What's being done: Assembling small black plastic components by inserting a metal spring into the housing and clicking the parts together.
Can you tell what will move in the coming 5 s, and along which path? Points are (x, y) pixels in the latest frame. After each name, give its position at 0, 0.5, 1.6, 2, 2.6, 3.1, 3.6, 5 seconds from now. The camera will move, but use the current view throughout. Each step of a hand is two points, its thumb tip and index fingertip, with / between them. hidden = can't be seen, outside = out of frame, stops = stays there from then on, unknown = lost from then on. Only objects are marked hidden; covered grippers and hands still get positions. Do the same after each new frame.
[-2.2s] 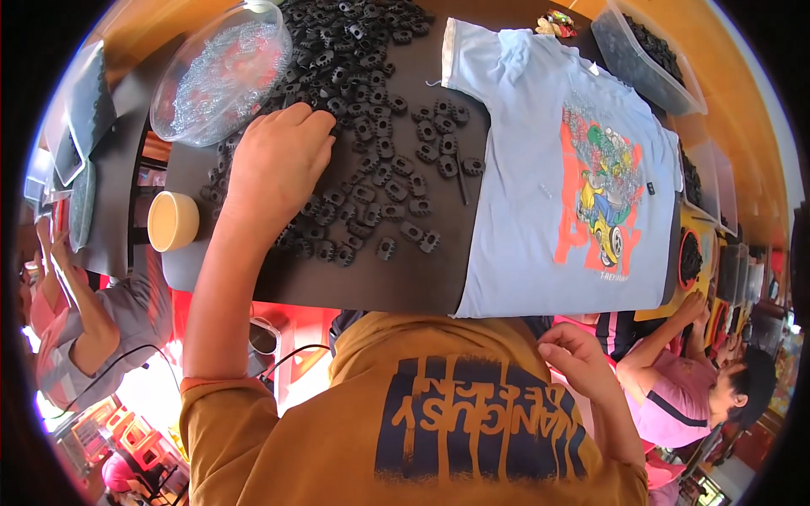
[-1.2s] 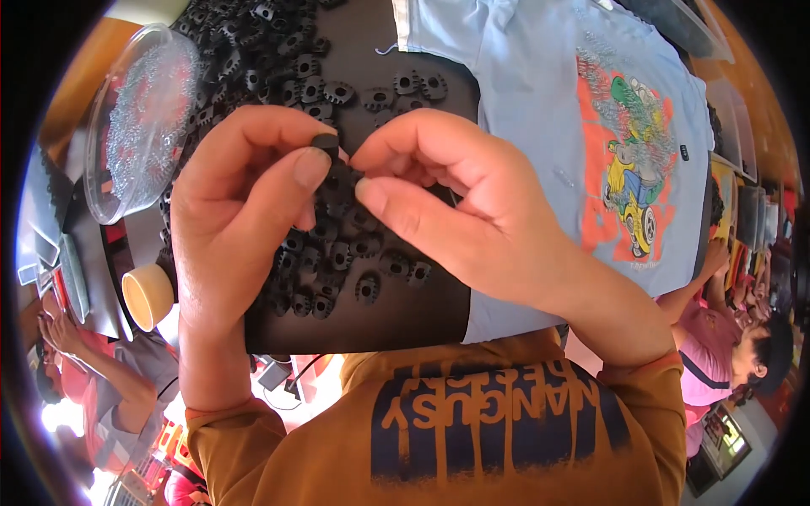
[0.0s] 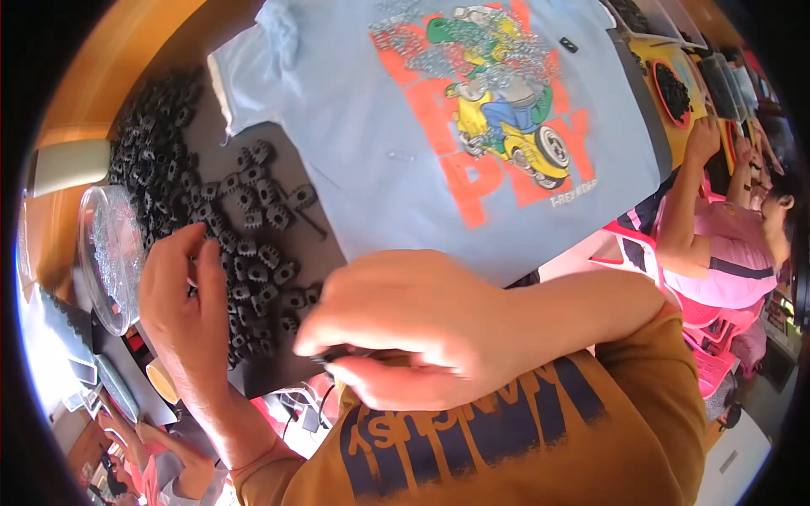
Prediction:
black plastic housing: (334, 355) (522, 218) (536, 192) (428, 98) (389, 83) (327, 102) (378, 103) (415, 118)
small metal spring: hidden hidden (440, 117) (400, 135) (362, 132) (292, 182) hidden hidden
left hand: (207, 246)/(201, 232) (407, 77)/(411, 61) (420, 117)/(422, 107) (370, 148)/(376, 120) (355, 158)/(346, 123) (264, 167)/(280, 164) (274, 157)/(276, 138) (367, 148)/(369, 122)
right hand: (346, 359)/(319, 343) (520, 236)/(522, 198) (528, 222)/(523, 172) (444, 133)/(418, 101) (395, 112)/(375, 85) (347, 129)/(346, 97) (393, 125)/(381, 103) (420, 148)/(388, 113)

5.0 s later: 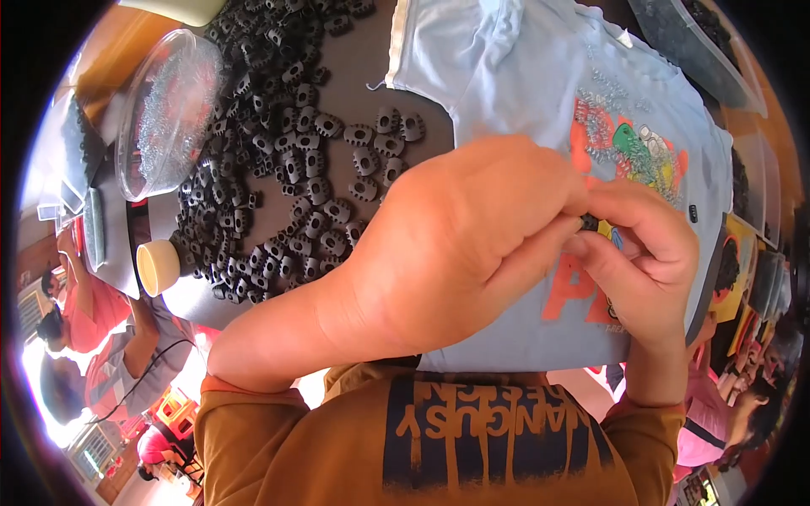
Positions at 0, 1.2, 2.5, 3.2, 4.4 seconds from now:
black plastic housing: (589, 224) (607, 185) (574, 234) (570, 242) (577, 246)
small metal spring: hidden (606, 181) (565, 232) hidden hidden
black plastic plunger: hidden hidden (552, 229) (545, 228) (573, 244)
left hand: (541, 221)/(565, 208) (331, 68)/(340, 54) (529, 245)/(561, 117) (528, 241)/(536, 203) (526, 256)/(598, 213)
right hand: (570, 245)/(575, 205) (593, 214)/(586, 172) (561, 270)/(555, 231) (552, 270)/(553, 229) (581, 269)/(555, 242)

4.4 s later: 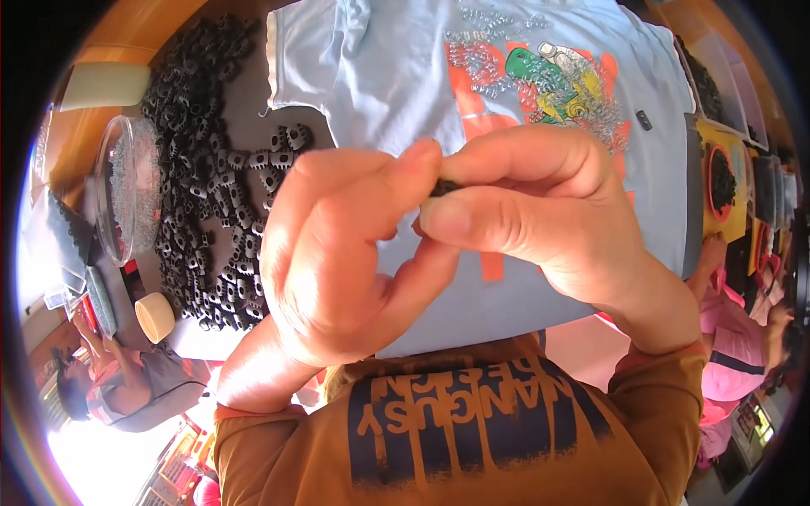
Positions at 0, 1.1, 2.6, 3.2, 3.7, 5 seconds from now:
left hand: (417, 218)/(435, 145) (438, 188)/(419, 131) (303, 276)/(304, 257) (336, 317)/(332, 305) (338, 322)/(333, 307) (213, 238)/(206, 218)
right hand: (443, 212)/(414, 193) (464, 148)/(418, 160) (478, 77)/(439, 82) unknown

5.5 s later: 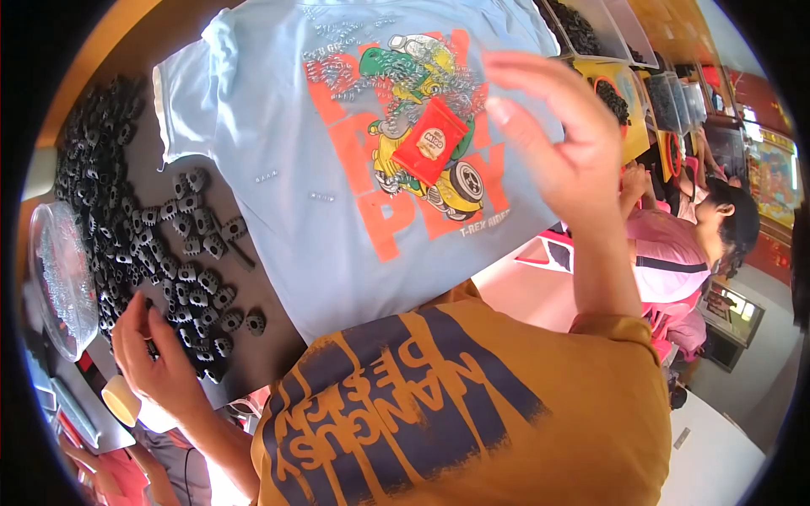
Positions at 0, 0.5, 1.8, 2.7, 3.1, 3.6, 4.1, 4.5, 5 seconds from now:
red snack packet: (430, 142) (430, 142) outside (109, 67) (109, 67) (109, 67) hidden hidden hidden
black plastic housing: hidden hidden hidden hidden (164, 256) (149, 281) (298, 337) (382, 343) (487, 215)
small black plastic part: hidden hidden hidden hidden hidden hidden (227, 397) (273, 344) hidden
left hand: (150, 315)/(139, 295) (286, 316)/(283, 291) (287, 299)/(284, 288) (312, 330)/(290, 306) (314, 327)/(301, 305) (288, 345)/(279, 334) (204, 402)/(215, 364) (245, 339)/(270, 313) (315, 269)/(339, 255)
right hand: (495, 104)/(495, 72) (466, 179)/(473, 131) outside (218, 240)/(196, 225) (170, 261)/(157, 254) (154, 283)/(150, 270) (305, 330)/(266, 316) (396, 339)/(357, 340) (483, 248)/(471, 196)

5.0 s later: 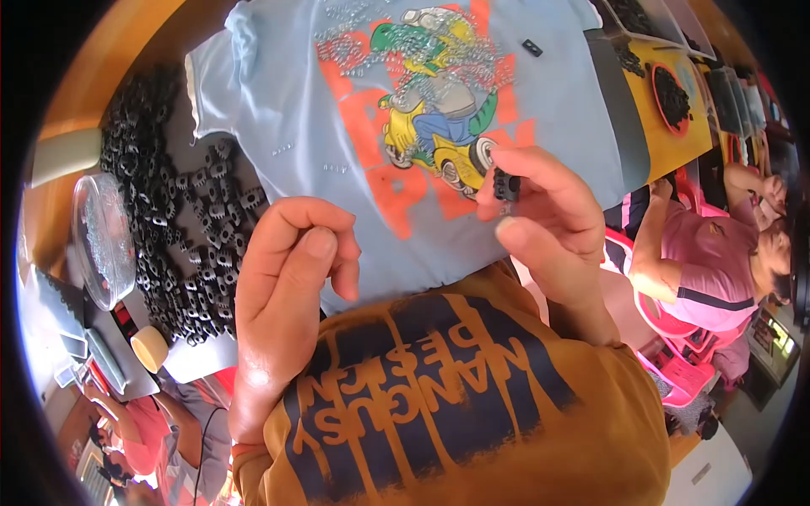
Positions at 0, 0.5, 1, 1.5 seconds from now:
black plastic housing: (506, 187) (494, 206) (508, 189) (503, 195)
left hand: (316, 233)/(344, 221) (359, 207)/(365, 178) (376, 185)/(390, 140) (377, 189)/(384, 156)
right hand: (501, 225)/(486, 164) (491, 229)/(469, 186) (499, 210)/(484, 177) (495, 216)/(480, 175)

